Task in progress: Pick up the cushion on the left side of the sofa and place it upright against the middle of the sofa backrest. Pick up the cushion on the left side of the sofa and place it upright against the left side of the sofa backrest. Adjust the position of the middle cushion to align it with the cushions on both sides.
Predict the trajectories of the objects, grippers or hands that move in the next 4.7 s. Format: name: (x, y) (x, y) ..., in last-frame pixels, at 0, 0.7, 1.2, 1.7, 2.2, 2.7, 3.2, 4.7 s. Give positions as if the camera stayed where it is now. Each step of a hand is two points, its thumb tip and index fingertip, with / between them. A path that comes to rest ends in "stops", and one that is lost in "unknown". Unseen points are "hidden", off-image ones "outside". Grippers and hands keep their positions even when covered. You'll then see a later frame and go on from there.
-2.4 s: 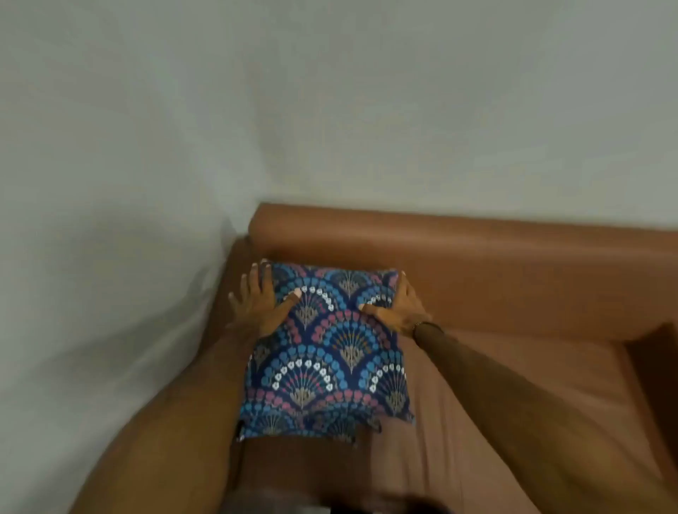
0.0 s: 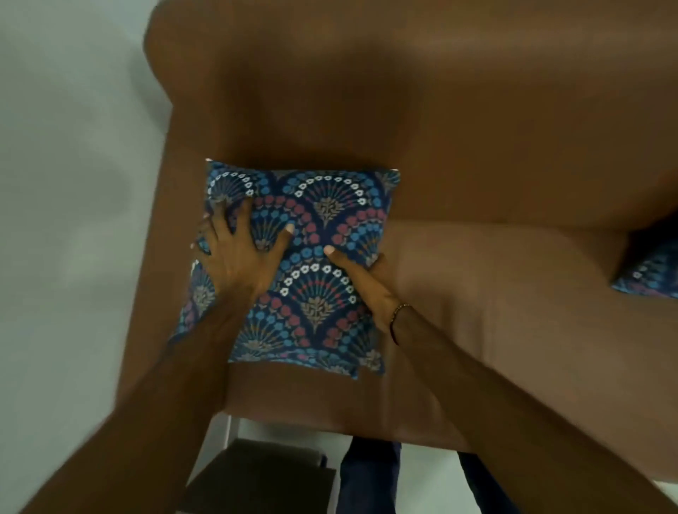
blue patterned cushion: (651, 267) (651, 267) (651, 267) (651, 267) (651, 267) (651, 267) (651, 267) outside
blue patterned cushion: (302, 265) (476, 206) (564, 217) (564, 217) (564, 217) (564, 217) (554, 214) (646, 214)
blue patterned cushion: (194, 302) (194, 302) (194, 302) (273, 281) (255, 183) (261, 186) (304, 195) hidden
left hand: (290, 230)/(248, 201) (465, 245)/(387, 191) (413, 270)/(398, 233) (270, 261)/(249, 257) (257, 226)/(223, 191) (260, 233)/(221, 221) (498, 267)/(440, 213) outside
right hand: (323, 246)/(346, 242) (550, 267)/(566, 231) (543, 289)/(557, 282) (303, 278)/(308, 270) (314, 236)/(329, 212) (317, 242)/(358, 198) (584, 278)/(616, 276) outside

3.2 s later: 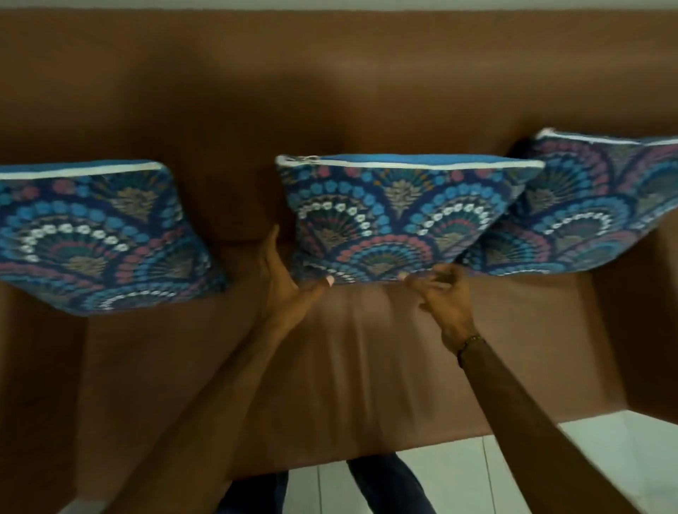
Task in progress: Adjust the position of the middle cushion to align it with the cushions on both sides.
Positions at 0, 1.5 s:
blue patterned cushion: (583, 207) (597, 196)
blue patterned cushion: (392, 217) (432, 213)
left hand: (333, 277)/(275, 232) (572, 229)/(511, 187)
right hand: (404, 275)/(429, 269) (639, 216)/(673, 180)

